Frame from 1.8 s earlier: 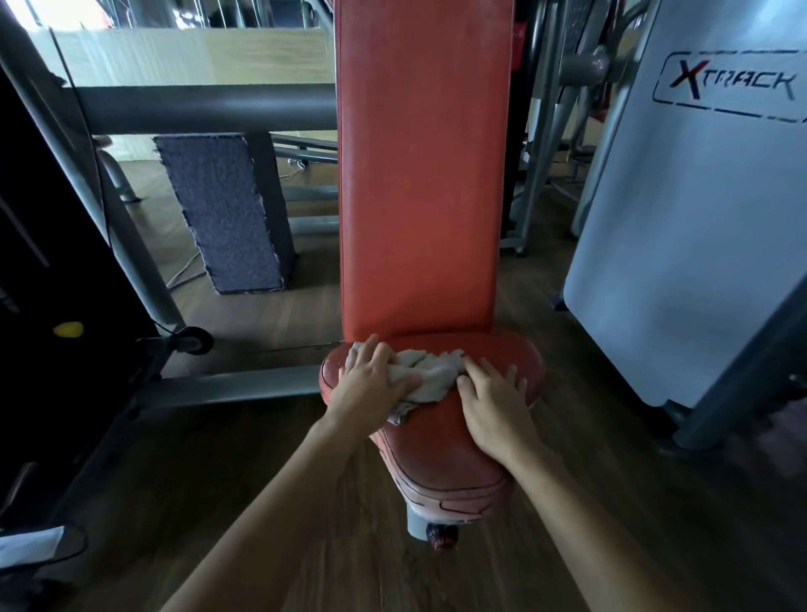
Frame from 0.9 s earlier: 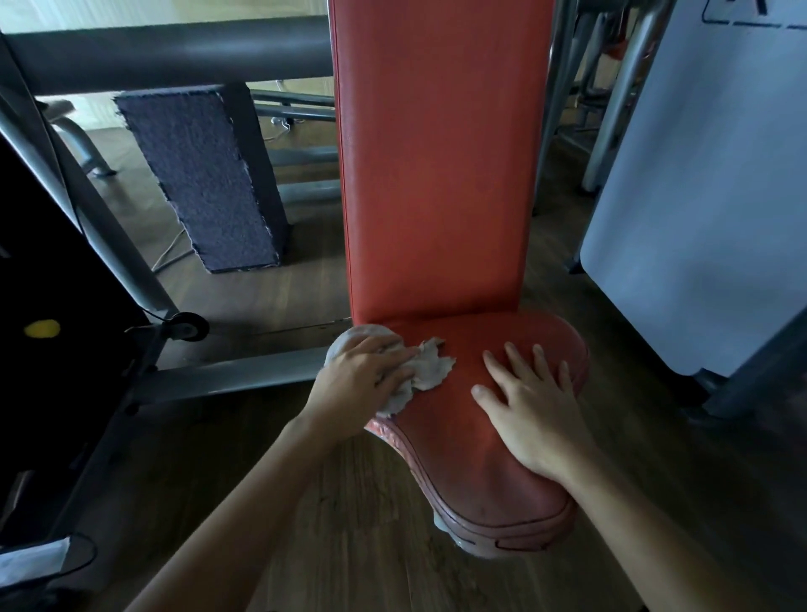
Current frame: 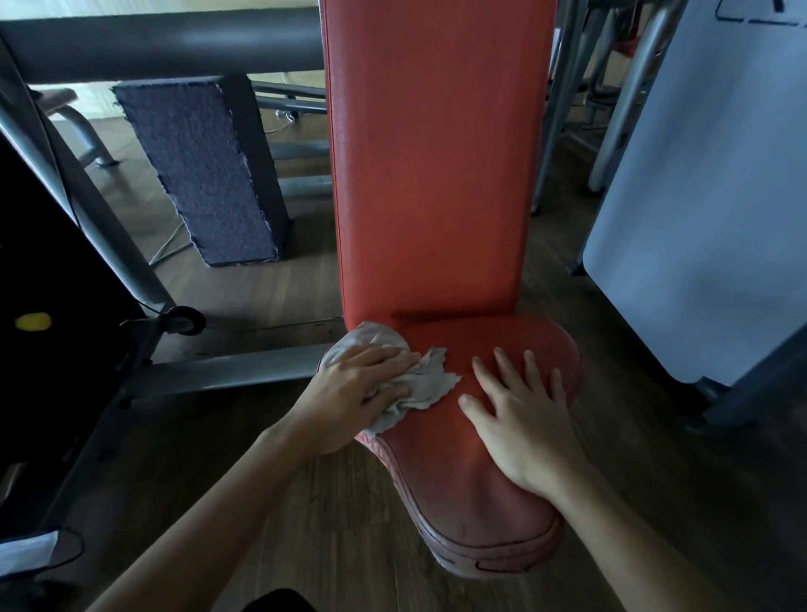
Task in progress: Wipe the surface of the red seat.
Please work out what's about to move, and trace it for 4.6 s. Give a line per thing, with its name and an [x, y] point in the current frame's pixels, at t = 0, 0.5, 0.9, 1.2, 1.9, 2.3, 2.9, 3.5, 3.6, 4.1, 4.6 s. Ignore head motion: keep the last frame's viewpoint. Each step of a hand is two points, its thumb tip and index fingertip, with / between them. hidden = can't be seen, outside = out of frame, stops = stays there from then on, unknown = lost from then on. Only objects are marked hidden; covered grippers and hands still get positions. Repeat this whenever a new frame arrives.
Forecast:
light gray cleaning cloth: [397, 375] [396, 367] [394, 380] [391, 347] [398, 361] [461, 430] [466, 437] [468, 437] [469, 439] [472, 432] [465, 435]
left hand: [405, 378]/[415, 350] [402, 365]/[407, 345] [404, 392]/[411, 364] [381, 345]/[396, 323] [403, 360]/[405, 343] [464, 412]/[464, 363] [397, 372]/[387, 344] [398, 381]/[381, 347] [391, 380]/[383, 346] [389, 388]/[398, 357] [391, 386]/[401, 354]
right hand: [464, 389]/[476, 347] [465, 388]/[475, 347] [466, 388]/[475, 348] [464, 387]/[477, 348] [484, 382]/[488, 348] [502, 385]/[488, 359] [472, 408]/[491, 392] [441, 430]/[446, 410] [442, 425]/[450, 409] [452, 422]/[461, 410] [460, 422]/[467, 414]

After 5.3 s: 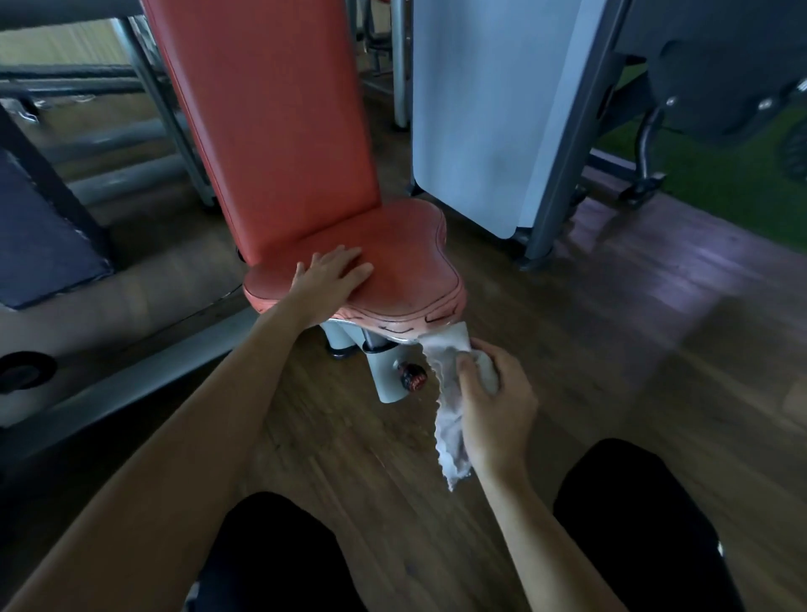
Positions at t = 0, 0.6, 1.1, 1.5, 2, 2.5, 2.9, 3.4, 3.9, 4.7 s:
light gray cleaning cloth: [454, 391] [428, 336] [425, 338] [435, 338] [454, 320] [424, 345] [425, 344] [426, 342] [426, 339] [373, 300]
left hand: [367, 268]/[360, 252] [365, 278]/[364, 254] [360, 285]/[368, 261] [361, 288]/[366, 263] [364, 285]/[367, 261] [362, 284]/[367, 260] [362, 279]/[365, 251] [358, 285]/[365, 258] [359, 279]/[363, 251] [335, 258]/[352, 262]
right hand: [467, 358]/[469, 343] [451, 302]/[469, 291] [435, 315]/[462, 299] [448, 316]/[471, 296] [465, 307]/[483, 282] [432, 327]/[459, 305] [435, 321]/[462, 297] [431, 324]/[462, 297] [428, 327]/[461, 300] [376, 284]/[378, 246]

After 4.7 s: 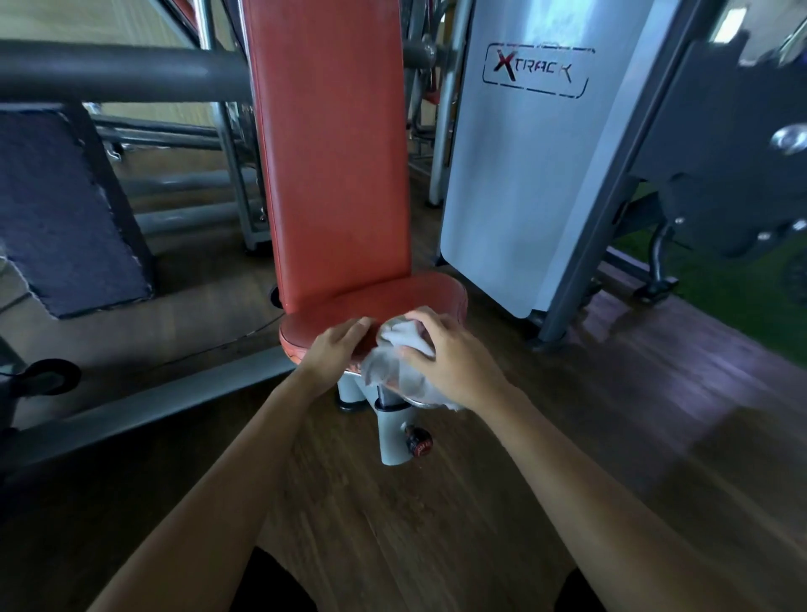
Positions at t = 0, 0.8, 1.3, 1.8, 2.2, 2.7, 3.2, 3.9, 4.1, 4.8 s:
light gray cleaning cloth: [398, 362] [399, 365] [384, 386] [433, 416] [399, 390] [399, 396] [382, 395] [417, 405] [403, 393] [394, 394]
left hand: [369, 320]/[383, 324] [376, 346]/[383, 322] [388, 377]/[362, 356] [393, 394]/[378, 369] [397, 382]/[366, 361] [408, 385]/[371, 367] [402, 395]/[375, 367] [435, 399]/[406, 371] [399, 385]/[374, 362] [407, 395]/[375, 370]
right hand: [403, 348]/[409, 315] [456, 321]/[443, 316] [419, 345]/[410, 327] [426, 346]/[415, 329] [425, 342]/[413, 326] [427, 339]/[415, 326] stops

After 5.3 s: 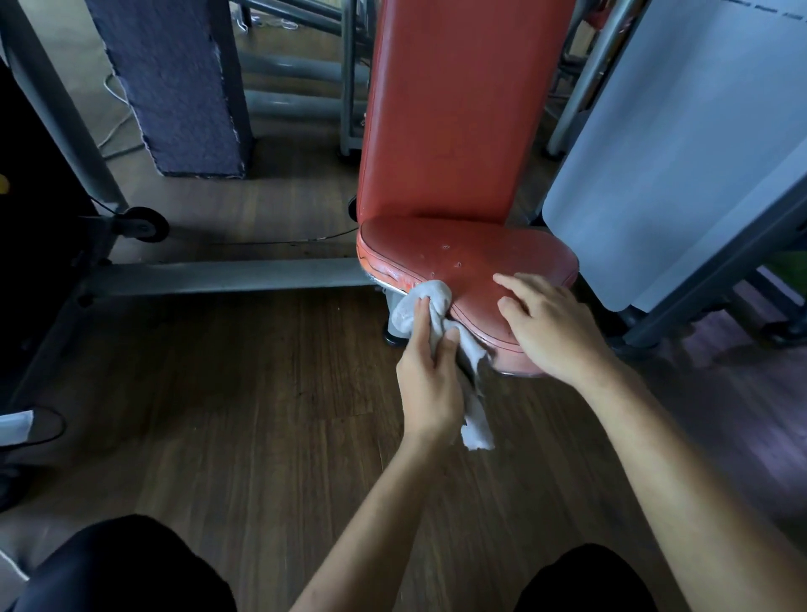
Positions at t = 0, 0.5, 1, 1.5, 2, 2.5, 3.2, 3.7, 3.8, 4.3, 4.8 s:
light gray cleaning cloth: [448, 343] [449, 339] [454, 342] [458, 343] [427, 316] [444, 333] [438, 349] [373, 298] [379, 293] stops
left hand: [449, 327]/[425, 295] [446, 327]/[434, 292] [453, 338]/[457, 303] [449, 329]/[439, 294] [433, 314]/[423, 278] [444, 318]/[439, 297] [430, 341]/[432, 309] [386, 289]/[366, 271] [393, 292]/[368, 272] [390, 289]/[358, 259] [387, 288]/[364, 261]
right hand: [508, 294]/[497, 274] [477, 272]/[464, 254] [475, 273]/[463, 253] [476, 272]/[464, 252] [475, 272]/[463, 251] [475, 273]/[463, 253] [476, 275]/[462, 256] [423, 254]/[414, 232] stops

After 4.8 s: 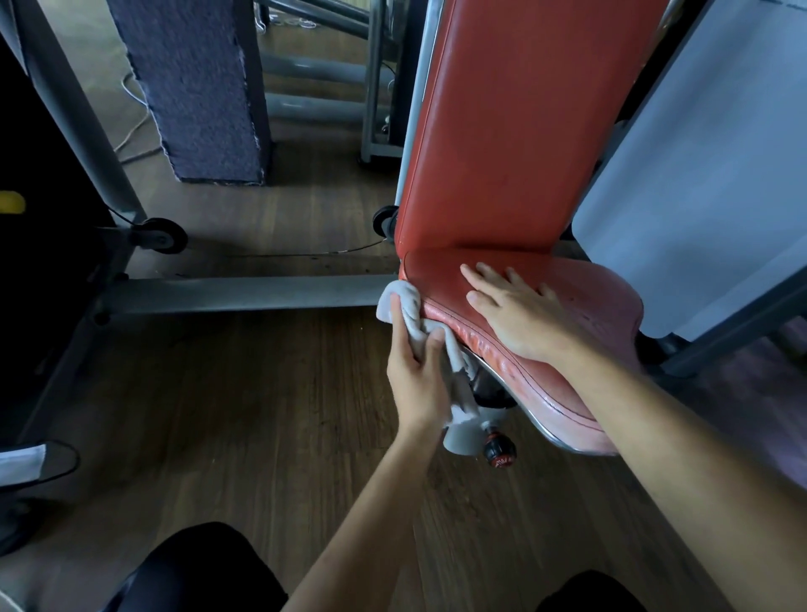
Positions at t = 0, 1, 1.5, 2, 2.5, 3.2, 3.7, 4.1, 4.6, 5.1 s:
light gray cleaning cloth: [425, 334] [414, 331] [406, 321] [415, 320] [414, 325] [434, 356] [424, 335] [405, 330] [411, 358] [446, 324]
left hand: [437, 335]/[410, 302] [406, 296]/[405, 279] [396, 279]/[404, 269] [396, 271]/[410, 256] [393, 274]/[408, 264] [422, 317]/[416, 292] [417, 296]/[425, 277] [395, 257]/[414, 252] [398, 300]/[411, 291] [451, 253]/[461, 242]
right hand: [475, 289]/[464, 262] [477, 288]/[464, 263] [478, 288]/[464, 263] [478, 293]/[465, 268] [476, 287]/[464, 259] [476, 286]/[466, 257] [475, 288]/[465, 258] [476, 286]/[465, 257] [474, 284]/[466, 261] [557, 294]/[538, 282]

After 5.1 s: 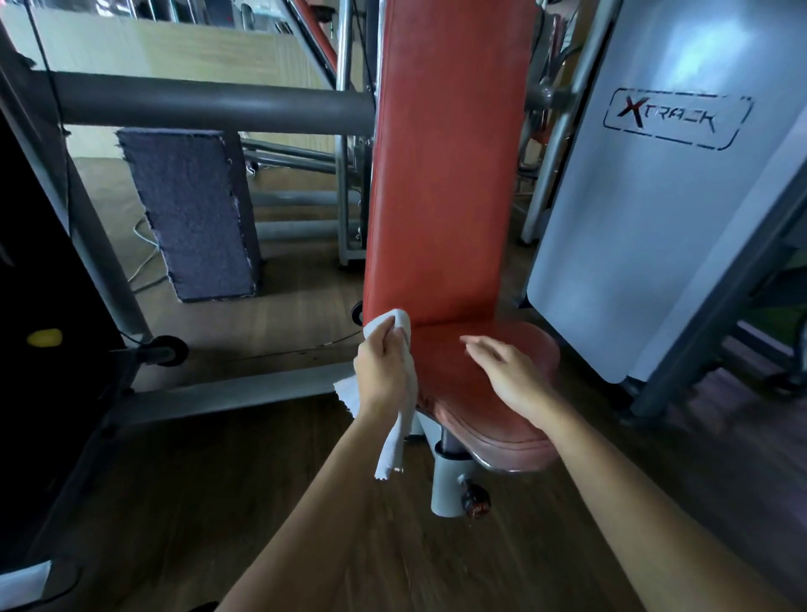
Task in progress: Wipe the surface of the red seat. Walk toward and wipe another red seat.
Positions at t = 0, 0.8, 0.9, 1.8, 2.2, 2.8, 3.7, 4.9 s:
light gray cleaning cloth: [398, 385] [447, 385] [434, 388] [479, 371] [474, 372] [419, 204] hidden hidden
left hand: [394, 331]/[402, 321] [423, 349]/[427, 351] [414, 350]/[423, 345] [421, 357]/[426, 340] [418, 364]/[421, 345] [321, 224]/[322, 242] unknown
right hand: [473, 349]/[463, 343] [501, 364]/[500, 336] [469, 362]/[464, 339] [496, 371]/[495, 348] [501, 370]/[489, 361] [422, 180]/[427, 191] unknown

